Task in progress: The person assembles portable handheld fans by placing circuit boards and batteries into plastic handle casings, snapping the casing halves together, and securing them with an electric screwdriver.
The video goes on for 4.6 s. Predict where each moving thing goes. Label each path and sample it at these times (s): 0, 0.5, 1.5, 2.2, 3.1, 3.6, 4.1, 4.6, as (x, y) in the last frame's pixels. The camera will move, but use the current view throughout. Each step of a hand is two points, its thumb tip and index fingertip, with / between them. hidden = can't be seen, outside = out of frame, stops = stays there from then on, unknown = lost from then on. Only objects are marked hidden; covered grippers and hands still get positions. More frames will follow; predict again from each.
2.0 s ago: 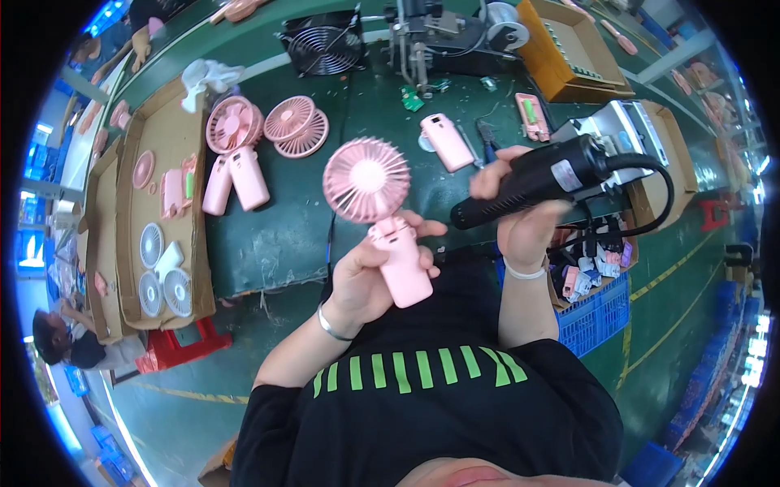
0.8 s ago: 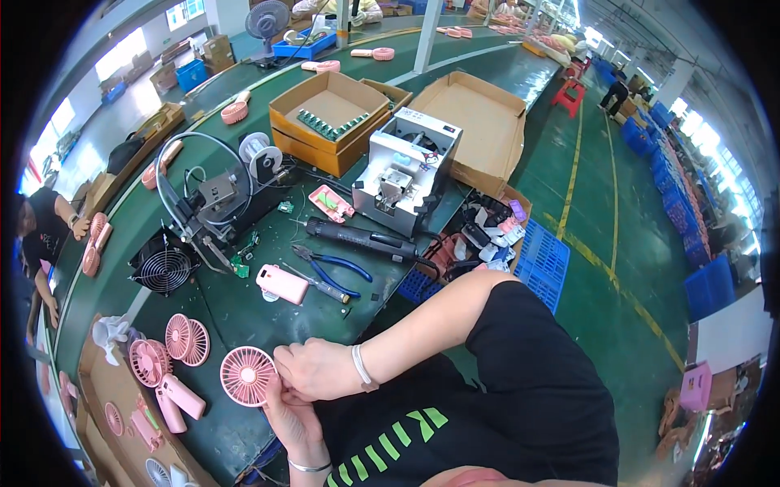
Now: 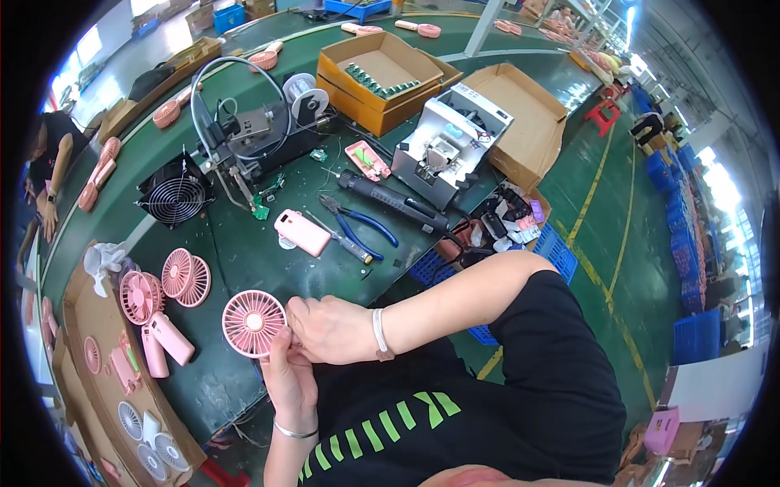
pink handheld fan: (268, 331) (264, 332) (265, 325) (284, 320) (288, 320) (291, 321) (279, 324) (275, 328)
left hand: (281, 329)/(281, 320) (269, 337)/(268, 310) (275, 338)/(288, 313) (290, 341)/(312, 331) (281, 340)/(312, 328) (284, 341)/(318, 332) (284, 337)/(305, 319) (276, 341)/(294, 322)
right hand: (305, 345)/(307, 322) (305, 296)/(293, 258) (296, 324)/(280, 301) (303, 301)/(281, 290) (302, 305)/(295, 292) (305, 305)/(297, 292) (303, 308)/(301, 272) (315, 340)/(299, 343)

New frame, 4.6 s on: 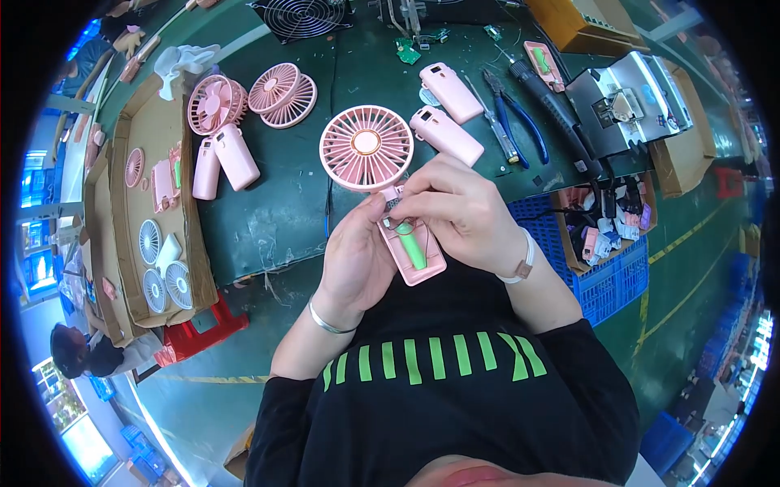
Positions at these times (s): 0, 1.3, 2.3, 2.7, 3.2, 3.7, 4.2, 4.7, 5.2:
pink handheld fan: (379, 180) (377, 173) (367, 162) (365, 161) (355, 163) (328, 164) (318, 166) stops
pink handle casing cover: (447, 135) (447, 135) (447, 135) (447, 135) (447, 135) (447, 135) (435, 141) (363, 197) (363, 196)
left hand: (372, 195)/(403, 183) (372, 191)/(406, 181) (377, 184)/(394, 167) (368, 179)/(406, 174) (370, 185)/(389, 168) (352, 180)/(365, 151) (336, 179)/(349, 153) (363, 180)/(351, 154) (364, 181)/(353, 153)
right hand: (421, 214)/(405, 209) (417, 216)/(406, 210) (400, 186)/(410, 142) (417, 175)/(420, 154) (405, 186)/(406, 181) (413, 185)/(411, 171) (442, 167)/(449, 128) (384, 221)/(381, 180) (388, 222)/(385, 183)

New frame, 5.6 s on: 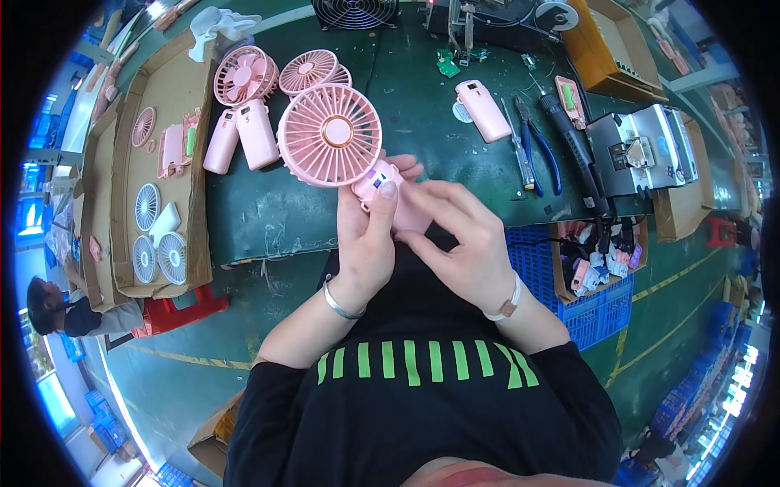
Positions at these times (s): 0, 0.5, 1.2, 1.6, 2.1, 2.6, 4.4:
pink handheld fan: (349, 158) (354, 157) (357, 159) (360, 164) (378, 178) (386, 172) (414, 186)
pink handle casing cover: (394, 198) (466, 152) (407, 202) (402, 207) (421, 238) (432, 225) hidden
black electric screwdriver: (573, 149) (573, 149) (573, 149) (573, 149) (573, 149) (573, 149) (660, 168)
left hand: (388, 184)/(383, 157) (368, 171)/(388, 156) (397, 186)/(390, 158) (397, 190)/(393, 163) (418, 223)/(417, 169) (426, 219)/(427, 170) (458, 211)/(458, 200)
right hand: (410, 237)/(410, 191) (461, 180)/(482, 143) (412, 235)/(419, 188) (405, 236)/(412, 195) (429, 236)/(404, 235) (600, 188)/(561, 180) (725, 213)/(670, 132)

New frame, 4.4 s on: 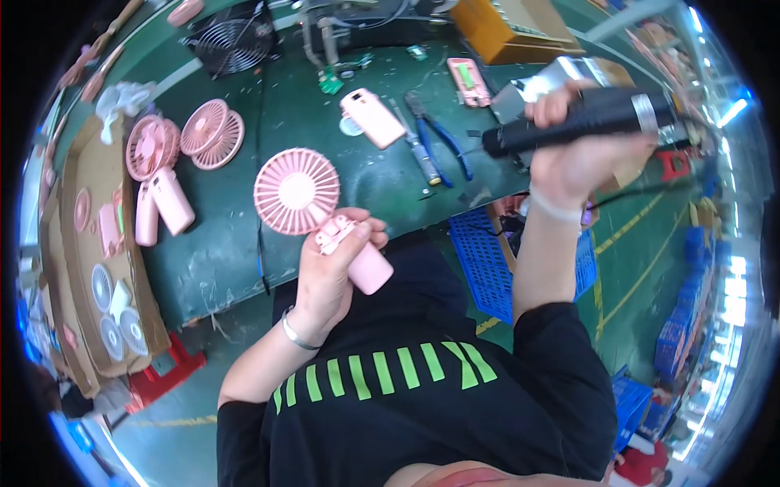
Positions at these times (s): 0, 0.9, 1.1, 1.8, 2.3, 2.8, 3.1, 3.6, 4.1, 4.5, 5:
black electric screwdriver: (579, 122) (473, 261) (456, 283) (637, 124) (562, 123) (428, 264) (410, 269) (394, 281) (395, 245) (419, 218) (502, 148)
left hand: (363, 228)/(364, 216) (380, 237)/(378, 221) (379, 240)/(379, 222) (368, 232)/(363, 219) (364, 223)/(372, 217) (365, 226)/(375, 216) (369, 225)/(378, 215) (372, 223)/(381, 217) (379, 221)/(384, 216) (382, 221)/(389, 214) (366, 226)/(368, 217)
right hand: (665, 150)/(578, 80) (556, 319)/(475, 240) (503, 311)/(462, 267) (692, 189)/(620, 85) (658, 157)/(563, 87) (513, 296)/(449, 201) (503, 292)/(453, 207) (572, 342)/(430, 223) (583, 276)/(431, 194) (591, 231)/(439, 174) (621, 174)/(524, 105)

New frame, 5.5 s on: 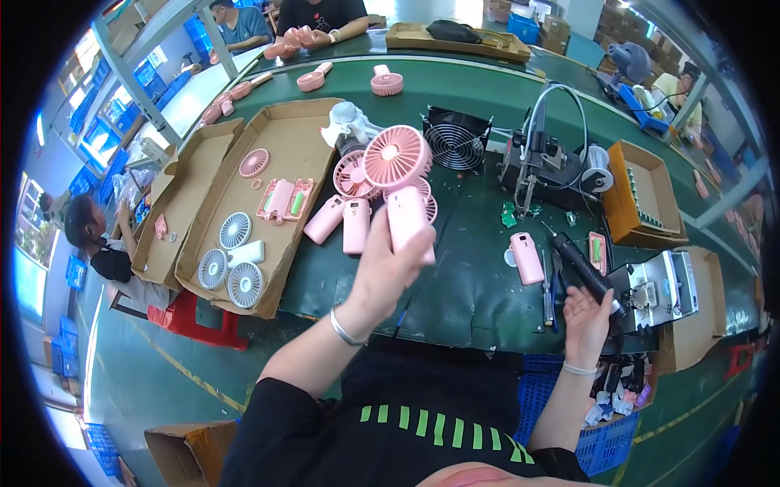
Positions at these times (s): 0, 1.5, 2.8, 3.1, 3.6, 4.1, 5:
pink handheld fan: (402, 185) (359, 64) stops
left hand: (432, 232)/(417, 209) (526, 379)/(531, 381) (531, 373)/(535, 381) (523, 376)/(526, 384) (515, 377)/(520, 386) (516, 367)/(526, 379) (513, 373)/(520, 382)
right hand: (612, 289)/(586, 283) (408, 312)/(413, 309) (414, 300)/(421, 300) (406, 299)/(414, 299) (403, 299)/(409, 299) stops

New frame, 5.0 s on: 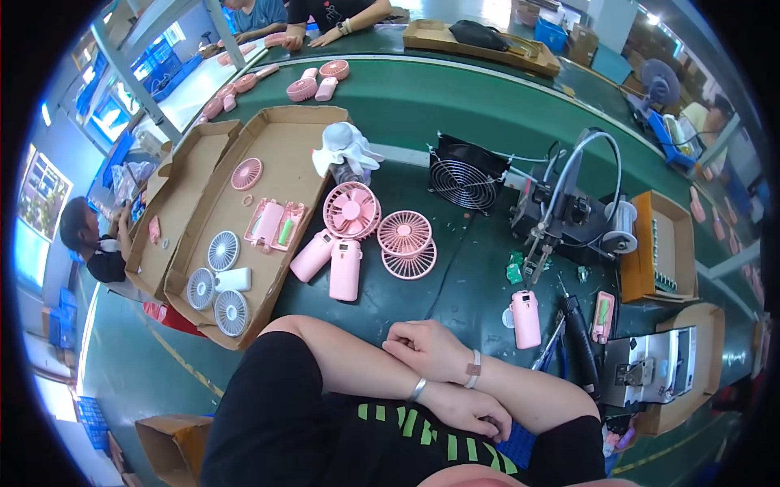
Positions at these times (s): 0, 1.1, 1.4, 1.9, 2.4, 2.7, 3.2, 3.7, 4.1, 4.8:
left hand: (495, 434)/(501, 440) (502, 435)/(509, 442) (501, 434)/(508, 443) (498, 434)/(505, 444) (485, 427)/(496, 435) (479, 425)/(490, 435) (479, 423)/(494, 432) (480, 426)/(491, 435) (484, 430)/(496, 439) (497, 433)/(503, 441)
right hand: (390, 345)/(397, 346) (400, 352)/(404, 351) (399, 353)/(404, 352) (395, 354)/(399, 353) (382, 344)/(387, 346) (377, 342)/(377, 342) (372, 337)/(375, 335) (380, 343)/(381, 343) (386, 348)/(390, 349) (396, 353)/(400, 353)

